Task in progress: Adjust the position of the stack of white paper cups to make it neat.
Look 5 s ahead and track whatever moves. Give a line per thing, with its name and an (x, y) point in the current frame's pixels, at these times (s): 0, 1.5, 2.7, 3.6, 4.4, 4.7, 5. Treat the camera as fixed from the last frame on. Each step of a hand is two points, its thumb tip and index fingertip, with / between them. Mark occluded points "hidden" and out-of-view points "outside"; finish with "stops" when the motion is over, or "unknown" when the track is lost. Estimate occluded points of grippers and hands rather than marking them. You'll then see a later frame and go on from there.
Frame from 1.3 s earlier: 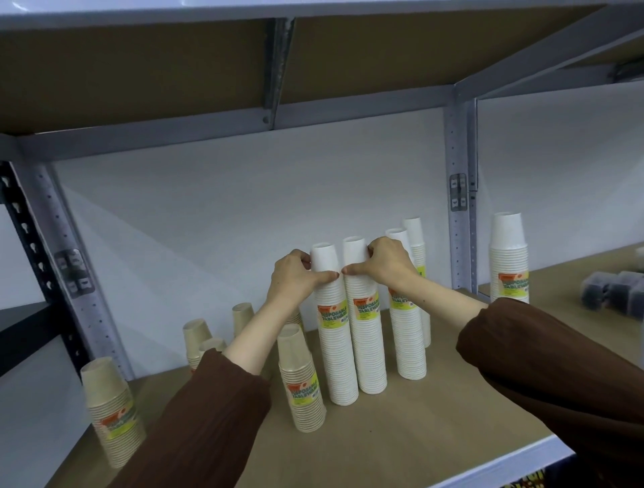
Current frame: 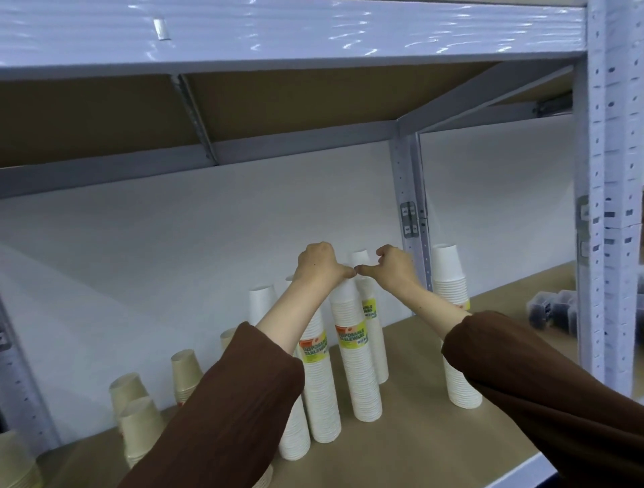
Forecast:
white paper cup stack: (355, 345) (291, 386) (287, 392) stops
white paper cup stack: (370, 316) (338, 371) (324, 374) (324, 372) (320, 368) stops
left hand: (355, 269)/(337, 263) (289, 284)/(257, 295) (284, 311)/(259, 300) (283, 333)/(258, 312) (382, 326)/(378, 316) (411, 388)/(406, 377) (408, 412)/(401, 403)
right hand: (354, 265)/(379, 250) (317, 302)/(340, 291) (308, 316)/(312, 296) (308, 348)/(314, 325) (409, 267)/(413, 254) (442, 258)/(449, 243) (441, 258)/(462, 230)

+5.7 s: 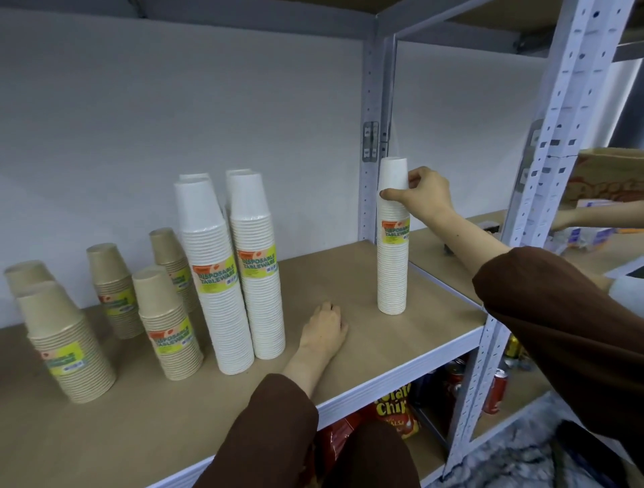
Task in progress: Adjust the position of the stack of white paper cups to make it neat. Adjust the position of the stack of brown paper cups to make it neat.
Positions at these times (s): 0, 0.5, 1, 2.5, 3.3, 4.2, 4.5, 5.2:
white paper cup stack: (392, 236) (357, 252) (259, 293) (251, 292) (257, 290) stops
brown paper cup stack: (66, 343) (66, 343) (66, 343) (66, 343) (66, 343) (66, 348) (74, 340) (84, 338)
brown paper cup stack: (168, 324) (168, 324) (168, 324) (168, 324) (168, 324) (165, 328) (123, 326) (135, 326)
left hand: (339, 316)/(333, 314) (310, 334)/(307, 330) (191, 393)/(190, 392) (172, 402)/(173, 397) (34, 340)/(34, 321) (60, 317)/(34, 297) (71, 301)/(44, 287) (87, 306)/(60, 294)
right hand: (382, 189)/(405, 176) (339, 181)/(369, 167) (234, 215)/(276, 201) (218, 229)/(261, 201) (124, 219)/(135, 192) (127, 290)/(148, 258) (101, 295)/(113, 277) (94, 291)/(118, 272)

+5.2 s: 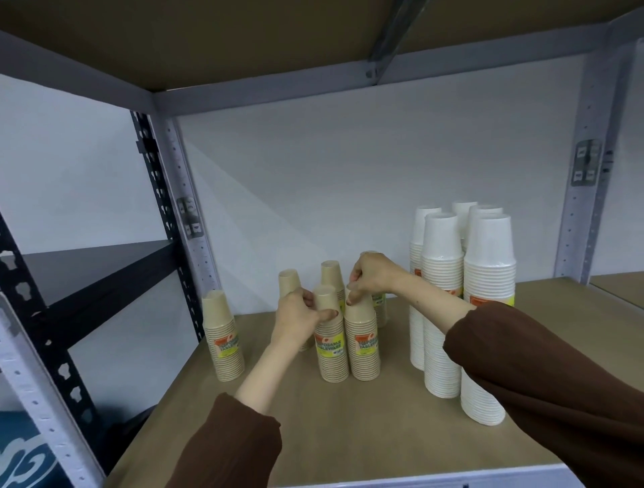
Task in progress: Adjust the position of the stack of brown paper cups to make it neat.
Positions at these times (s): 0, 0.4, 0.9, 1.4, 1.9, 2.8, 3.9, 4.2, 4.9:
brown paper cup stack: (293, 308) (293, 308) (293, 308) (294, 308) (279, 287) (292, 298) (330, 360) stops
brown paper cup stack: (376, 297) (376, 297) (373, 288) (372, 287) (359, 255) (337, 265) (367, 355) stops
left hand: (336, 310)/(316, 297) (305, 291)/(295, 287) (297, 289)/(267, 275) (300, 291)/(281, 281) (285, 271)/(265, 263) (304, 259)/(275, 241) (338, 338)/(313, 319) (338, 376)/(312, 346) (342, 392)/(317, 366)
right hand: (342, 298)/(351, 285) (342, 256)/(354, 257) (360, 260)/(375, 253) (365, 265)/(367, 265) (349, 234)/(363, 225) (311, 215)/(339, 212) (350, 323)/(364, 300) (358, 369)/(374, 330) (364, 389)/(376, 355)

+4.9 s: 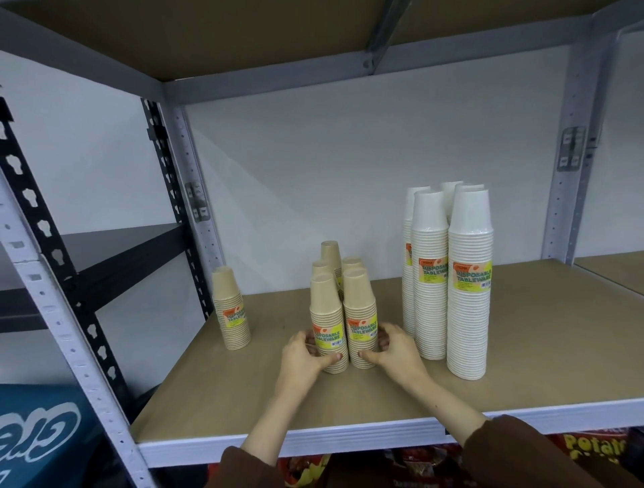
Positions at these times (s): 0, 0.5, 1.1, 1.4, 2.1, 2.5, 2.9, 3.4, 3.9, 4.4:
brown paper cup stack: (230, 309) (230, 309) (230, 309) (232, 309) (229, 308) (197, 308) (205, 323) (282, 338) (332, 344) (332, 344)
brown paper cup stack: (332, 273) (332, 273) (332, 273) (334, 273) (327, 270) (279, 269) (266, 305) (343, 329) (368, 337) (367, 337)
left hand: (340, 355)/(317, 333) (309, 333)/(300, 312) (225, 268)/(207, 254) (238, 278)/(201, 268) (232, 282)/(211, 278) (202, 280)/(177, 271) (211, 293)/(187, 277) (288, 309)/(263, 284) (340, 316)/(317, 295) (343, 365)/(317, 329)
right hand: (360, 352)/(372, 324) (376, 306)/(387, 293) (335, 227)/(349, 214) (324, 239)/(342, 227) (314, 247)/(323, 238) (269, 240)/(277, 231) (253, 269)/(261, 259) (332, 297)/(336, 280) (359, 303)/(362, 282) (371, 351)/(388, 310)

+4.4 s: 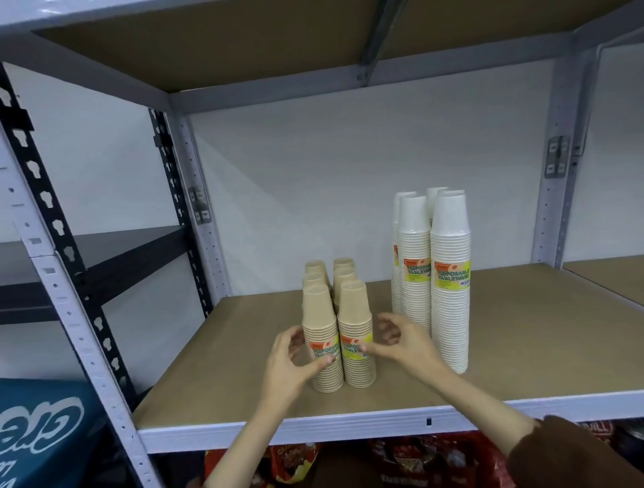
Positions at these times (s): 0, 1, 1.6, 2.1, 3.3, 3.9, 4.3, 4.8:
left hand: (331, 359)/(308, 324) (332, 385)/(312, 355) (344, 393)/(317, 342) (342, 394)/(318, 342) (448, 381)/(421, 358) (446, 371)/(388, 333) (465, 371)/(399, 331) (462, 368)/(402, 329)
right hand: (358, 345)/(376, 308) (354, 379)/(360, 344) (349, 389)/(360, 332) (348, 390)/(360, 335) (449, 384)/(474, 396) (468, 377)/(468, 323) (461, 371)/(452, 318) (462, 372)/(447, 325)

